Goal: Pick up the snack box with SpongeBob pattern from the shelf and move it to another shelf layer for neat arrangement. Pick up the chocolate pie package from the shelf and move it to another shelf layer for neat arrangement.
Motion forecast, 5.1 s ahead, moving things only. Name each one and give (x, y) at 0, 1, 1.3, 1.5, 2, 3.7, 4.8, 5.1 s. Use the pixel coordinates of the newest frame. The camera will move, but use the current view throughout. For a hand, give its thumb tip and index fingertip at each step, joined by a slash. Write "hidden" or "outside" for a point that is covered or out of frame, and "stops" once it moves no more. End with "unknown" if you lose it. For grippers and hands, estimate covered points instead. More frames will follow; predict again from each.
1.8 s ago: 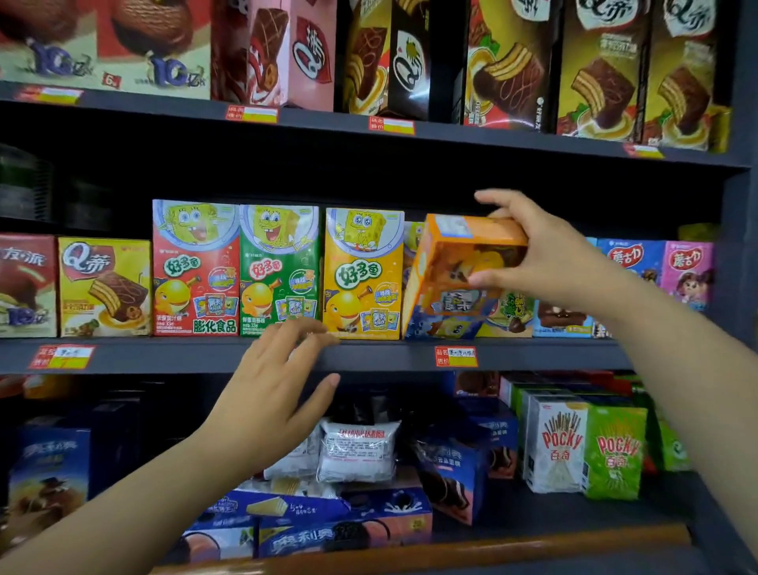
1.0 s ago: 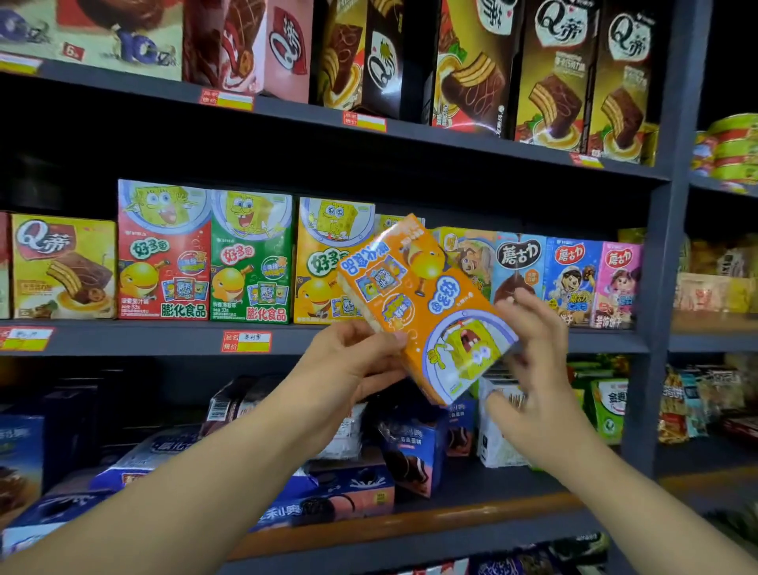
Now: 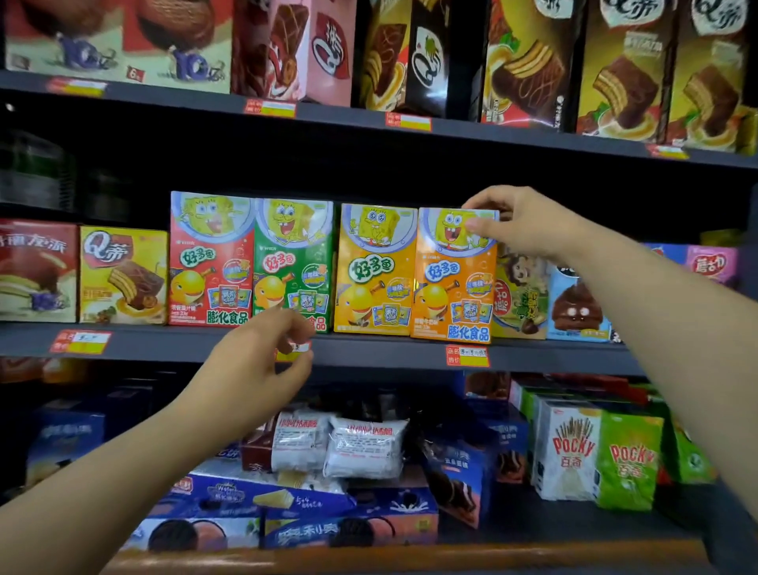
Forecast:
brown and white chocolate pie bag: (328, 443) (328, 443) (328, 443) (328, 443) (318, 433) outside outside outside
blue and white wafer pack: (263, 491) (263, 491) (263, 491) (263, 491) (263, 491) (242, 478) outside outside
left hand: (312, 349)/(314, 339) (272, 444)/(277, 434) (237, 473)/(241, 463) (224, 486)/(225, 473) (174, 522)/(180, 513) outside outside outside
right hand: (463, 223)/(461, 215) (471, 321)/(475, 297) (401, 447)/(409, 507) (392, 408)/(380, 453) (381, 414)/(380, 424) (281, 517)/(318, 434) outside outside

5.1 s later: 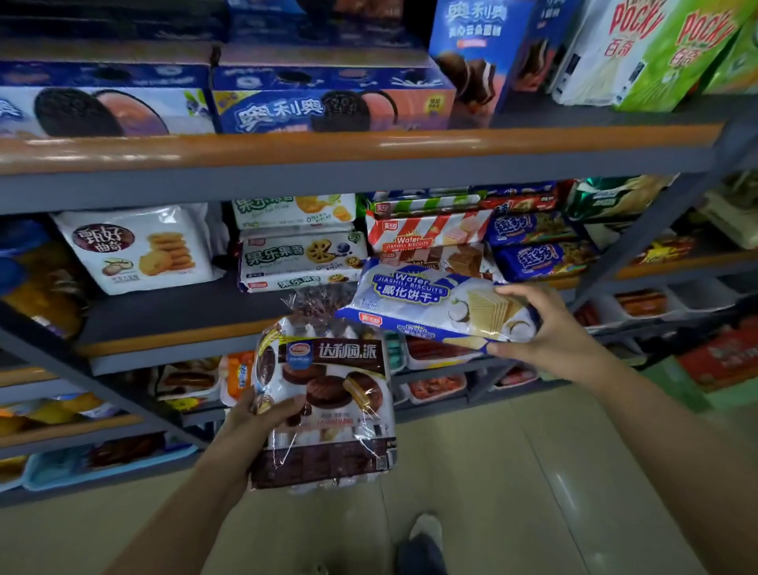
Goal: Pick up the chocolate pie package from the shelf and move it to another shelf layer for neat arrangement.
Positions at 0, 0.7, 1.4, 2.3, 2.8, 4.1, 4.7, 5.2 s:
brown and white chocolate pie bag: (323, 401) (371, 393) (501, 434) outside outside outside outside outside
blue and white wafer pack: (436, 306) (437, 254) (479, 265) hidden hidden hidden hidden hidden
left hand: (312, 399)/(291, 379) (362, 405)/(351, 390) (496, 432)/(469, 402) outside outside outside outside outside
right hand: (488, 350)/(492, 293) (473, 282)/(465, 240) (561, 439)/(534, 417) outside outside outside outside outside

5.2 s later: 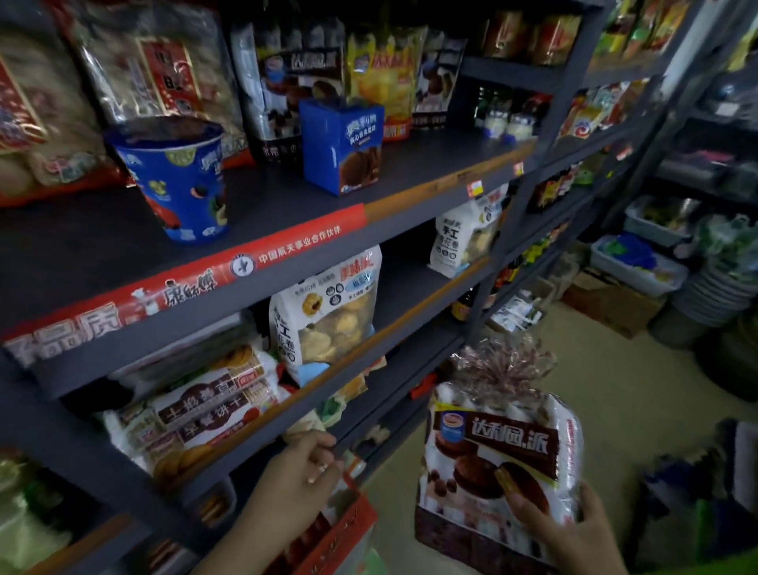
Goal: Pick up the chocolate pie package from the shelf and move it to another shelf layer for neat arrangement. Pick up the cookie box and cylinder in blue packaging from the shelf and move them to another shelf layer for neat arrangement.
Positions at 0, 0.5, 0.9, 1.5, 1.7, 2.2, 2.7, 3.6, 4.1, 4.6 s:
brown and white chocolate pie bag: (497, 474) (606, 379) (629, 349) (541, 104) (510, 83) (464, 88) (452, 90) (443, 103) stops
left hand: (336, 473)/(338, 456) (494, 372)/(490, 364) (522, 353)/(520, 345) (487, 164)/(487, 149) (459, 144)/(462, 124) (444, 143)/(454, 120) (450, 155)/(457, 137) (472, 169)/(474, 161) (436, 257)/(435, 244) (391, 360)/(386, 356)
right hand: (492, 492)/(519, 475) (620, 386)/(625, 370) (646, 351)/(649, 337) (569, 92)/(541, 106) (529, 75)/(510, 90) (476, 87)/(471, 82) (462, 87)/(463, 83) (488, 98)/(491, 84) (469, 132)/(473, 118) (415, 295)/(398, 276)

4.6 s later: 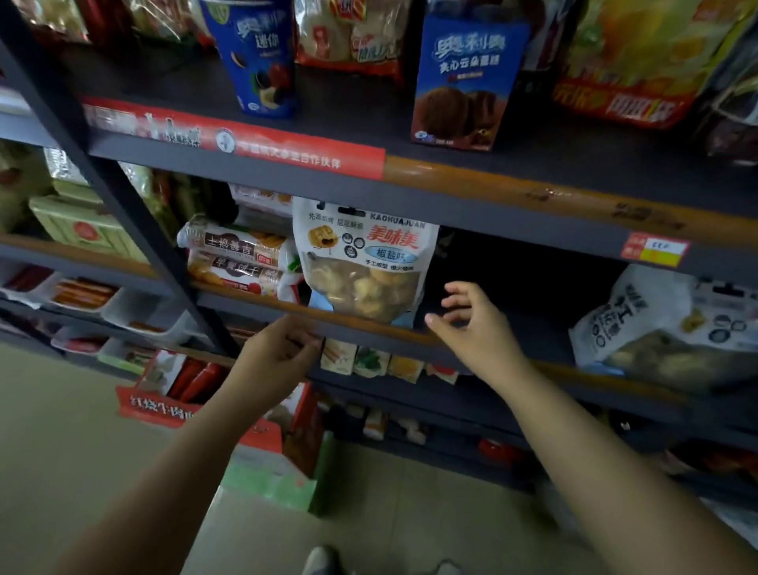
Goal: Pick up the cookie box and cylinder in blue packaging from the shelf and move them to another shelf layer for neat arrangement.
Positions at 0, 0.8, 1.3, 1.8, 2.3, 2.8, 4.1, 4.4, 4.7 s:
white bag of baked rolls: (364, 263) (424, 272) (535, 294) (568, 302) (579, 305) (551, 302) stops
blue Oreo chocolate cake box: (465, 81) (465, 81) (465, 81) (465, 81) (465, 81) (465, 81) (456, 54) outside (163, 81)
left hand: (317, 340)/(318, 332) (364, 288)/(352, 247) (489, 289)/(476, 249) (508, 299)/(511, 270) (514, 310)/(508, 270) (402, 314)/(403, 305) (323, 111)/(323, 79) (261, 58)/outside (122, 120)/(110, 50)
right hand: (425, 315)/(441, 285) (503, 268)/(503, 271) (614, 285)/(612, 282) (656, 287)/(644, 291) (637, 312)/(639, 302) (538, 329)/(534, 307) (466, 69)/outside (345, 35)/outside (188, 89)/(187, 8)

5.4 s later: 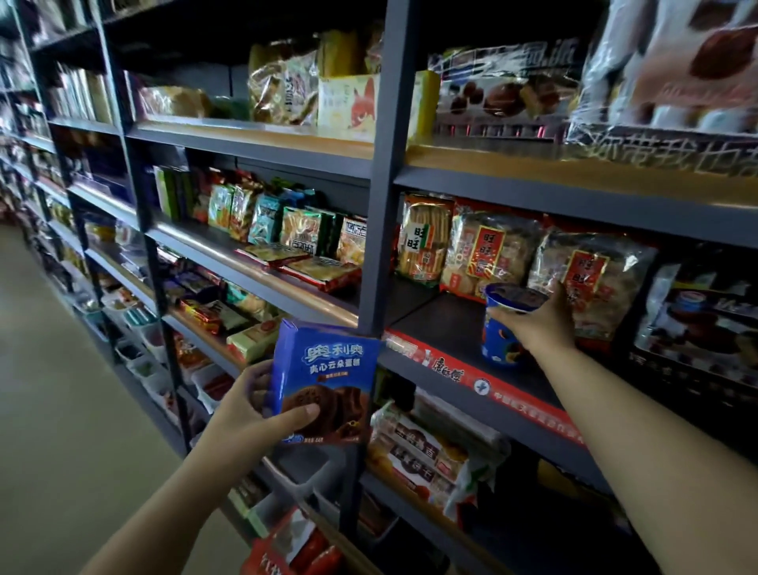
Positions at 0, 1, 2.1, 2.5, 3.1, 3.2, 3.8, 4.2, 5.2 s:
blue Oreo chocolate cake box: (324, 383) (271, 482) outside outside outside outside outside outside (34, 251)
blue Oreo mini cup: (512, 324) (433, 457) outside outside (130, 436) (108, 408) (18, 320) (66, 311) (67, 232)
left hand: (324, 404)/(293, 363) (270, 509)/(238, 457) outside outside outside outside outside outside (12, 241)/(33, 251)
right hand: (485, 306)/(555, 279) (409, 481)/(467, 406) outside outside/(80, 526) (95, 446)/(145, 401) (65, 419)/(119, 376) outside/(17, 299) (40, 315)/(67, 297) (47, 225)/(83, 221)

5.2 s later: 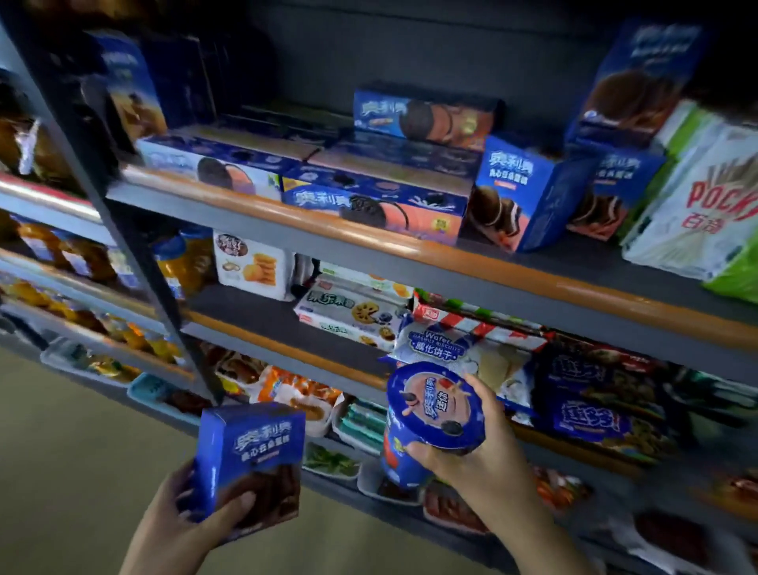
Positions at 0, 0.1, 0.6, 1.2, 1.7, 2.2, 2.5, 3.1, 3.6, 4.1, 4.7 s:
blue Oreo chocolate cake box: (250, 468) (269, 434) (375, 277) (507, 159) (555, 185) (555, 201) (592, 211) (645, 226) (596, 78) (647, 96) (662, 89)
blue Oreo mini cup: (429, 423) (441, 401) (571, 277) (660, 243) (708, 253) (735, 262) (736, 265) outside outside outside outside
left hand: (254, 526)/(221, 456) (257, 493)/(241, 414) (358, 303)/(342, 260) (497, 184)/(463, 143) (534, 212)/(530, 175) (536, 229)/(519, 107) (587, 225)/(559, 120) (646, 240)/(601, 157) (636, 41)/(554, 94) (657, 89)/(610, 61) (658, 108)/(625, 91)
right hand: (405, 446)/(453, 366) (410, 421)/(473, 343) (560, 281)/(637, 209) (669, 225)/(733, 169) (714, 229)/outside outside outside outside outside outside outside

